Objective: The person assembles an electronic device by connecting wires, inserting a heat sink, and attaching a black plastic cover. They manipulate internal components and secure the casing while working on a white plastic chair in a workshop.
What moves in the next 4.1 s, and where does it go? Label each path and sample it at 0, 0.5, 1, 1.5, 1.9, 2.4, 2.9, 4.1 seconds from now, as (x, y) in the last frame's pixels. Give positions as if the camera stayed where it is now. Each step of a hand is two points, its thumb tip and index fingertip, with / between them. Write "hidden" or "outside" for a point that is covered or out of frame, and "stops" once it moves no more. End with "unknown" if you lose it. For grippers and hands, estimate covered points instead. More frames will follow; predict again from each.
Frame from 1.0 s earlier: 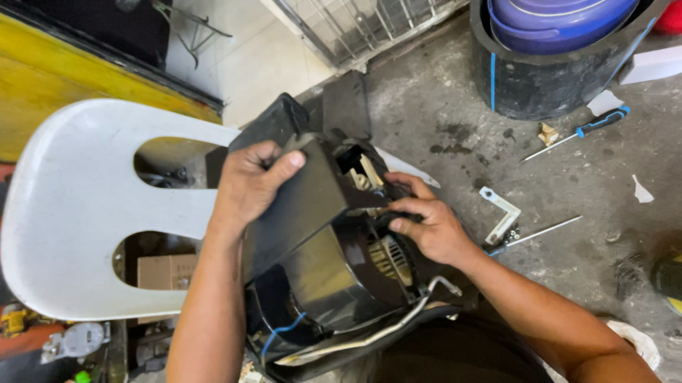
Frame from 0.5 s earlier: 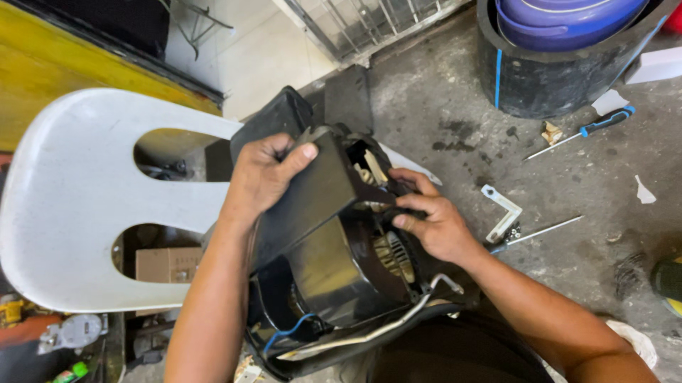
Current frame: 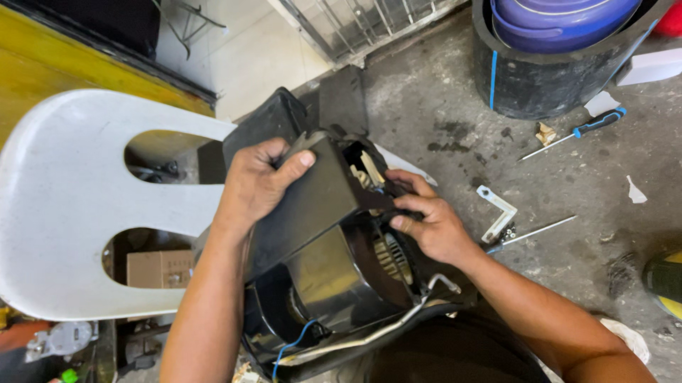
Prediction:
black plastic blower unit with cover: (318, 234) (316, 233) (315, 232) (308, 235) (304, 238) (309, 233) (320, 226) (297, 228)
left hand: (311, 156)/(296, 171) (313, 156)/(291, 164) (370, 161)/(345, 125) (372, 166)/(353, 139) (385, 171)/(355, 137) (386, 145)/(350, 113) (386, 184)/(355, 127) (315, 340)/(279, 274)
right hand: (392, 221)/(390, 210) (392, 223)/(388, 208) (390, 221)/(392, 199) (391, 221)/(395, 200) (395, 228)/(401, 172) (414, 207)/(410, 168) (431, 183)/(426, 166) (438, 250)/(438, 221)

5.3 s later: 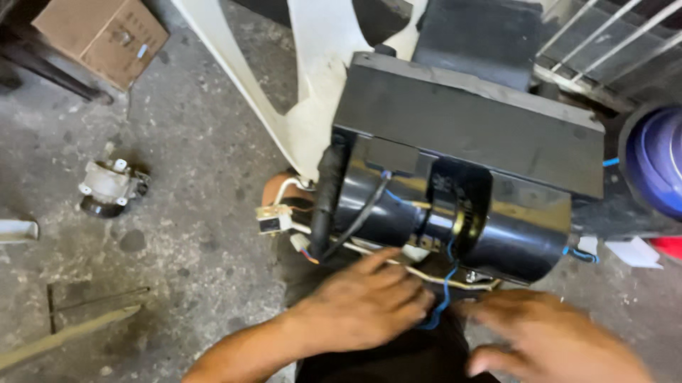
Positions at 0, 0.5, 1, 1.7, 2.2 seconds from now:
black plastic blower unit with cover: (460, 154) (443, 174) (345, 159) (395, 142) (392, 156)
left hand: (415, 312)/(422, 293) (392, 272)/(359, 220) (341, 263)/(321, 210) (350, 158)/(356, 140) (343, 158)/(347, 133)
right hand: (478, 358)/(465, 305) (542, 117)/(509, 144) outside/(415, 58) (374, 14)/(392, 73) (368, 84)/(388, 84)

